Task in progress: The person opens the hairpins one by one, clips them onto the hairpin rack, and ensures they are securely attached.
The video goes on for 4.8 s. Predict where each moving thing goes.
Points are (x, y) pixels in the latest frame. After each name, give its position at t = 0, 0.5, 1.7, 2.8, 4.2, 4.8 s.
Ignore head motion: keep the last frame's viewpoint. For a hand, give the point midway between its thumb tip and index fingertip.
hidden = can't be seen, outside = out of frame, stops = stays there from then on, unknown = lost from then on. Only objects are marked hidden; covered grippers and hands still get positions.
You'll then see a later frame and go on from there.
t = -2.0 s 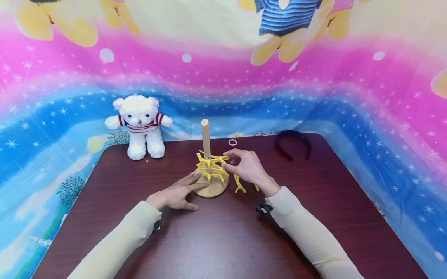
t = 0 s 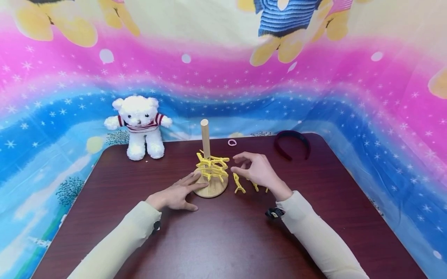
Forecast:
yellow branch-shaped hairpin: (267, 188) (267, 188) (264, 179) (264, 178) (265, 166) (256, 160)
right hand: (234, 165) (251, 169) (269, 187) (273, 190) (276, 173) (269, 166)

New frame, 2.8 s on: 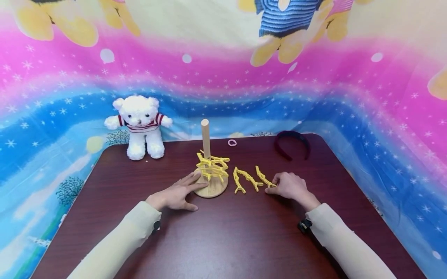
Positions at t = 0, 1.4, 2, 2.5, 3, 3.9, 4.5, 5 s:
yellow branch-shaped hairpin: (264, 178) (265, 166) (257, 160) (245, 158) (232, 157) (213, 157) (208, 155) (213, 152)
right hand: (273, 190) (276, 173) (269, 166) (259, 164) (248, 161) (230, 157) (225, 155) (226, 153)

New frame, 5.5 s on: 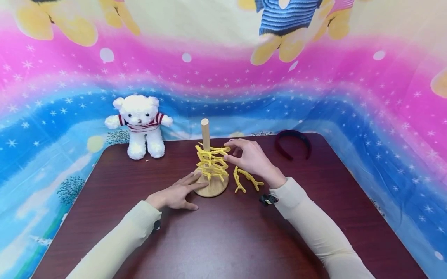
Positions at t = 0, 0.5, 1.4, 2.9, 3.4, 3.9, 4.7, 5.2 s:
yellow branch-shaped hairpin: (249, 177) (249, 177) (249, 177) (250, 178) (250, 178) (254, 174) (252, 156) (245, 147)
right hand: (226, 152) (234, 154) (251, 174) (259, 187) (260, 188) (261, 181) (262, 162) (257, 155)

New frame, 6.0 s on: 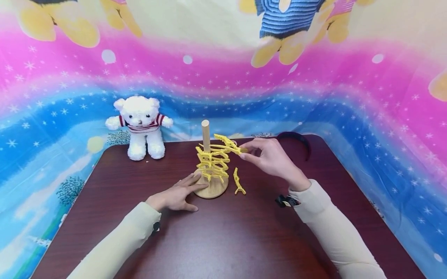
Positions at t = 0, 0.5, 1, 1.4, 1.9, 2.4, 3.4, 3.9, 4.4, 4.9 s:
yellow branch-shaped hairpin: (229, 144) (218, 144) (211, 144) stops
right hand: (242, 153) (230, 150) (224, 150) (223, 148) (224, 147) (225, 148) (239, 162) (240, 180) (239, 188) (242, 191)

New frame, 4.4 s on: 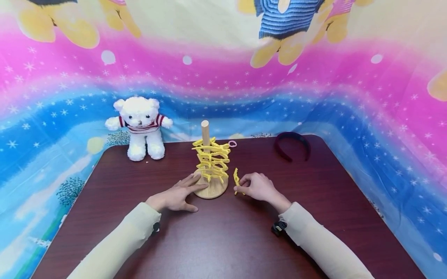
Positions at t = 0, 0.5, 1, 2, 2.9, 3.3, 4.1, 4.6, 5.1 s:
yellow branch-shaped hairpin: (237, 181) (237, 181) (238, 181) (240, 176) (247, 158) (245, 149) (238, 143) (227, 142) (216, 141)
right hand: (239, 188) (241, 191) (246, 189) (251, 181) (259, 162) (257, 154) (253, 148) (245, 147) (234, 144)

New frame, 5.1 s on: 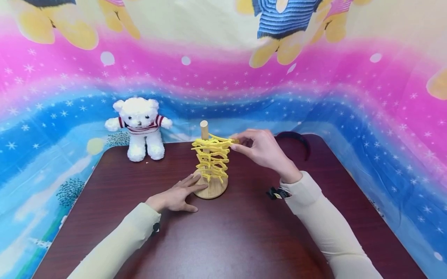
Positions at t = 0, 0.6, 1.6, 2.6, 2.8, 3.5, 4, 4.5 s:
right hand: (233, 144) (226, 140) (225, 135) (235, 137) (241, 138) (261, 136) (274, 134) (285, 132)

